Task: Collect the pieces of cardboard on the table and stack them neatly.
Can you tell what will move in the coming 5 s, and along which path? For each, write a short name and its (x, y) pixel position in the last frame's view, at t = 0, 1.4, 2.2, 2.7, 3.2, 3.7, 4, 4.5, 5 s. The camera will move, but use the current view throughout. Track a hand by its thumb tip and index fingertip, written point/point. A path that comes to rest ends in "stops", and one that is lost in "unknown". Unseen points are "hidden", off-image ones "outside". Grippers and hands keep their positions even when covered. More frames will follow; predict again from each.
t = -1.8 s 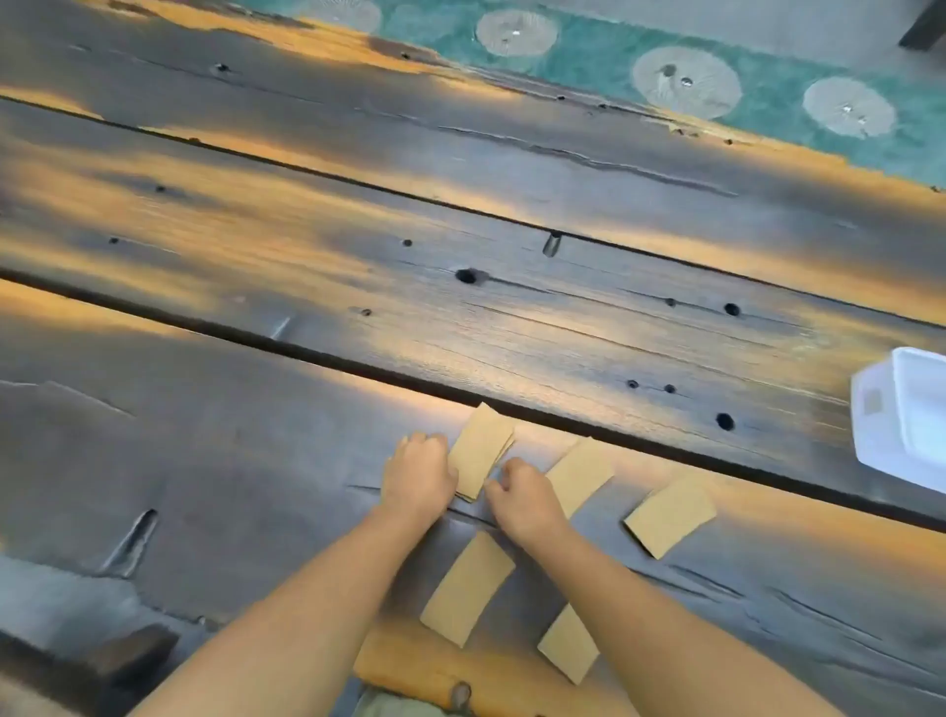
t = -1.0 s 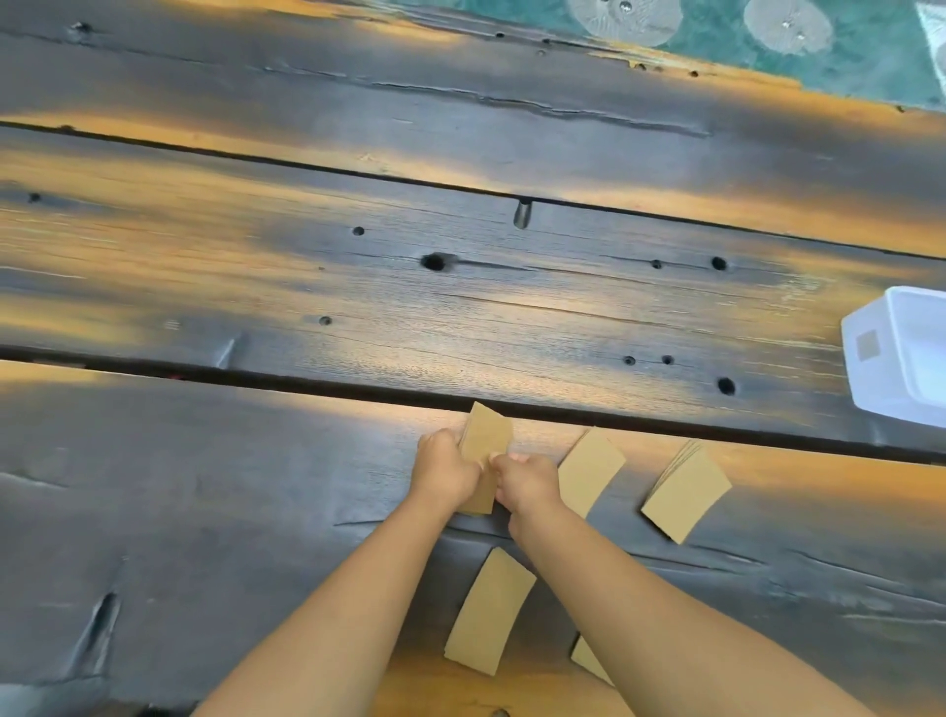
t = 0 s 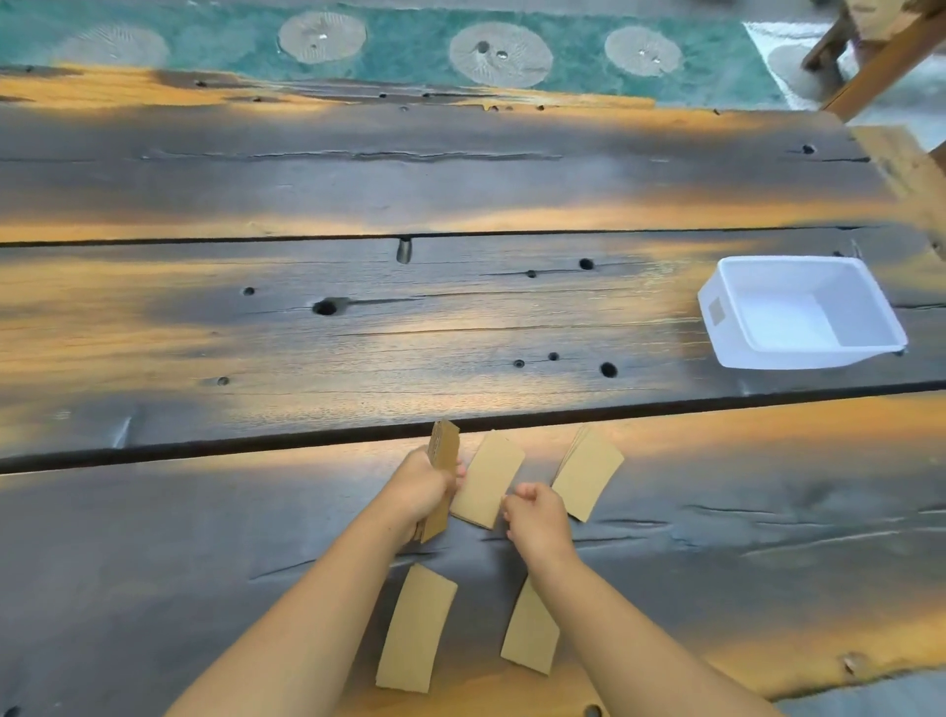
stack of brown cardboard pieces: (439, 480) (449, 475) (543, 498) (555, 455) (548, 453) (536, 464) (537, 489) (532, 561) (504, 594)
brown cardboard piece: (488, 479) (500, 463) hidden hidden hidden hidden hidden hidden hidden
brown cardboard piece: (587, 473) (587, 473) (587, 473) (587, 473) (582, 475) (595, 481) (576, 495) hidden hidden
brown cardboard piece: (531, 628) (531, 628) (531, 628) (531, 628) (531, 628) (531, 628) (531, 628) (531, 628) (533, 608)
left hand: (456, 485)/(466, 470) (479, 437)/(483, 461) (563, 504)/(562, 492) (563, 462)/(565, 450) (563, 464)/(565, 449) (556, 473)/(552, 460) (572, 456)/(572, 462) (575, 543)/(555, 524) (544, 588)/(524, 569)
right hand: (509, 507)/(508, 508) (514, 460)/(509, 456) (555, 495)/(569, 489) (616, 481)/(611, 492) (590, 475)/(584, 474) (607, 482)/(602, 471) (586, 492)/(581, 481) (552, 542)/(538, 527) (559, 589)/(558, 586)

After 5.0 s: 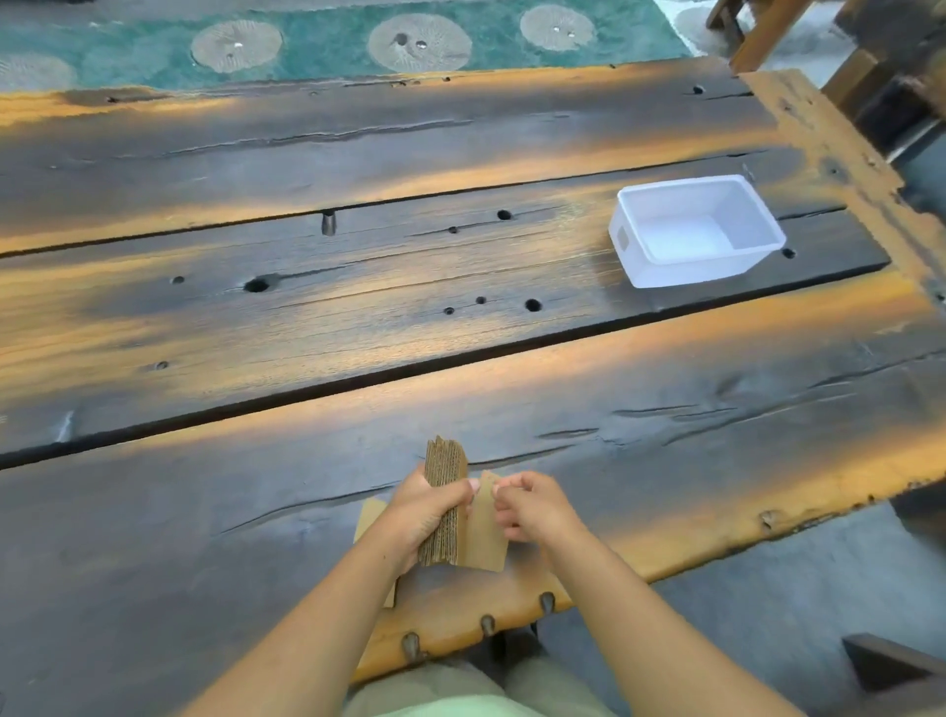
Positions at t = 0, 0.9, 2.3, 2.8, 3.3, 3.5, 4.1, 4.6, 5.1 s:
stack of brown cardboard pieces: (443, 500) (442, 513) (322, 560) (302, 568) (322, 570) (323, 573) (331, 509) (372, 485) (492, 526)
brown cardboard piece: (371, 532) (371, 532) (371, 532) (371, 532) (367, 565) (371, 567) (380, 499) (400, 481) hidden
left hand: (477, 488)/(466, 483) (474, 491)/(464, 494) (342, 535)/(349, 530) (328, 539)/(317, 528) (344, 544)/(340, 535) (343, 547)/(342, 537) (352, 481)/(369, 470) (379, 463)/(402, 454) (531, 501)/(532, 475)
right hand: (497, 493)/(497, 492) (512, 523)/(503, 524) (351, 545)/(366, 534) (398, 540)/(399, 544) (371, 554)/(370, 558) (375, 556)/(375, 560) (387, 486)/(382, 482) (405, 464)/(420, 471) (533, 521)/(478, 408)

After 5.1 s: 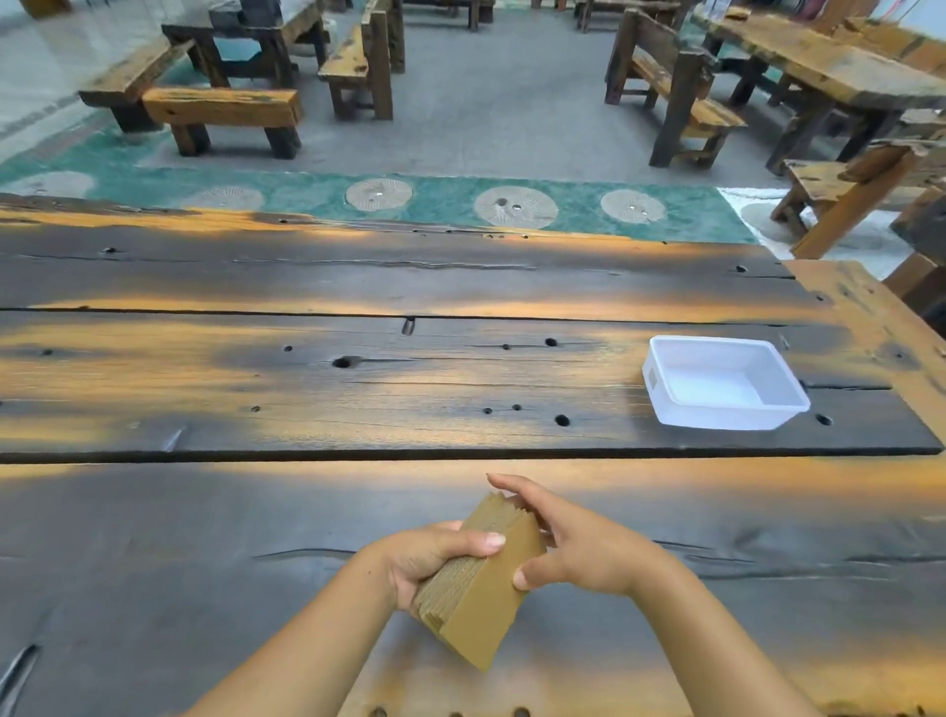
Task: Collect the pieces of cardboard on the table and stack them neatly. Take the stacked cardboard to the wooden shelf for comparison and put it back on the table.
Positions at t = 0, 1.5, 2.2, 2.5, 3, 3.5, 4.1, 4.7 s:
stack of brown cardboard pieces: (479, 579) outside hidden hidden hidden hidden hidden hidden
left hand: (513, 556)/(525, 550) outside unknown
right hand: (514, 582)/(489, 477) outside unknown

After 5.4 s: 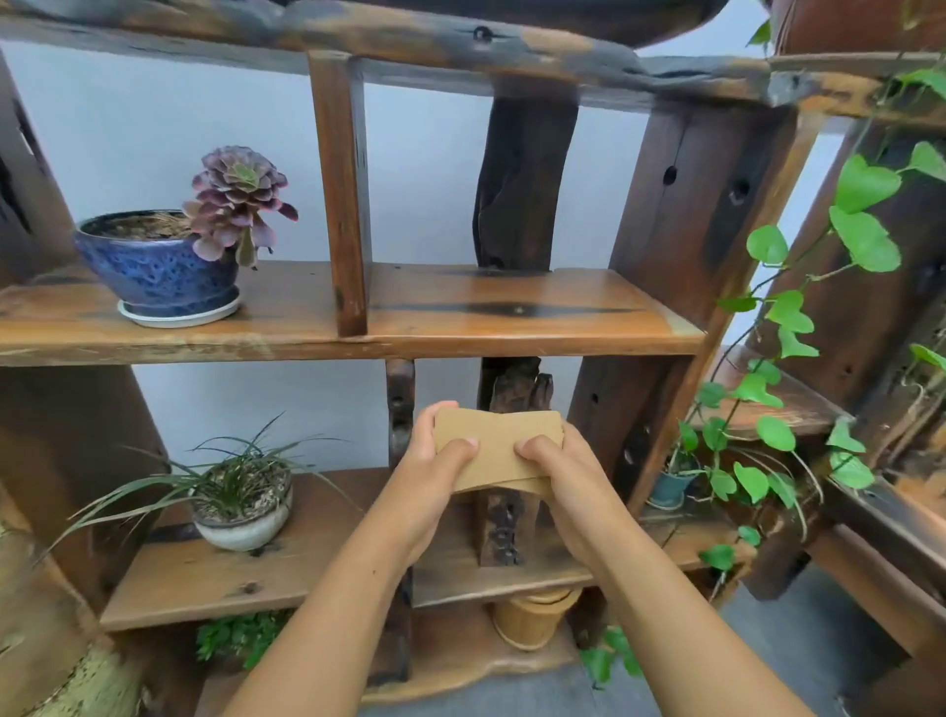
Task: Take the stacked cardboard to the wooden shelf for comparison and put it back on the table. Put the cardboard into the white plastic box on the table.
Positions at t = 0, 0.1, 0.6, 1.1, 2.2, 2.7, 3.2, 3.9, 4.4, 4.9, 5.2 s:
stack of brown cardboard pieces: (498, 448) (526, 492) outside hidden hidden hidden hidden hidden hidden hidden hidden
left hand: (475, 437)/(467, 402) (502, 479)/(496, 443) outside unknown
right hand: (517, 445)/(520, 425) (543, 485)/(548, 465) outside unknown

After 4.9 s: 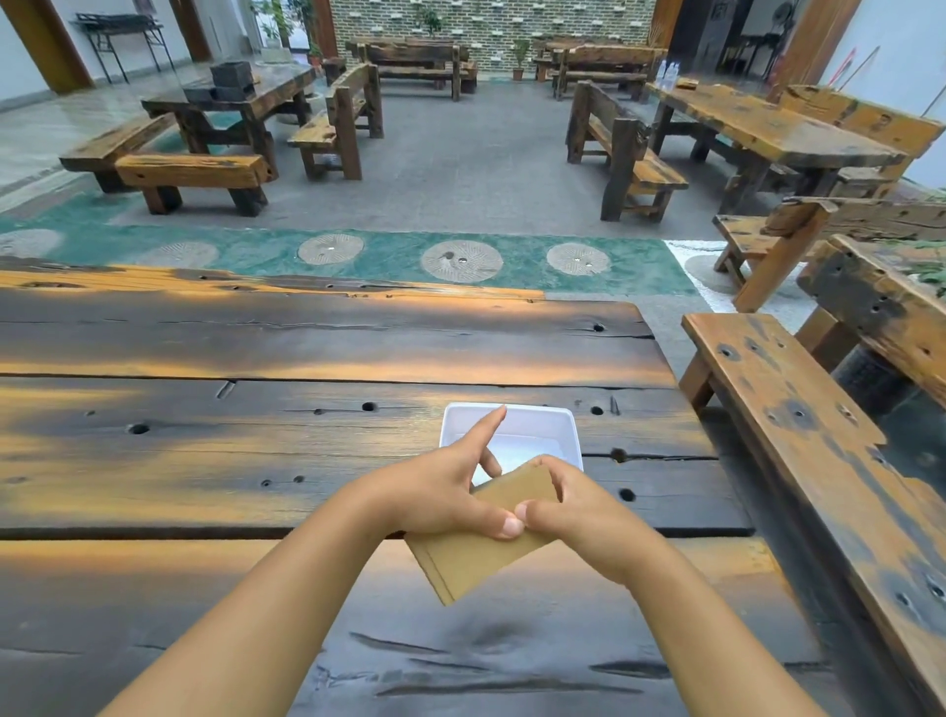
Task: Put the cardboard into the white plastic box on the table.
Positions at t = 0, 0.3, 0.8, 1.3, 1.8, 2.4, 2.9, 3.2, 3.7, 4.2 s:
stack of brown cardboard pieces: (480, 534) (475, 547) (504, 506) (503, 511) (492, 497) (494, 484) (504, 466) (509, 439) stops
left hand: (524, 527)/(510, 408) (521, 526)/(505, 460) (491, 521)/(461, 472) (488, 508)/(467, 469) (475, 498)/(458, 458) (470, 482)/(464, 447) (491, 458)/(476, 447) (490, 443)/(492, 441) (488, 435)/(487, 436) (491, 431)/(495, 434)
right hand: (518, 515)/(515, 500) (505, 532)/(497, 521) (531, 509)/(534, 484) (528, 519)/(526, 478) (515, 500)/(510, 461) (517, 491)/(510, 469) (523, 464)/(520, 454) (526, 437)/(523, 435) stops

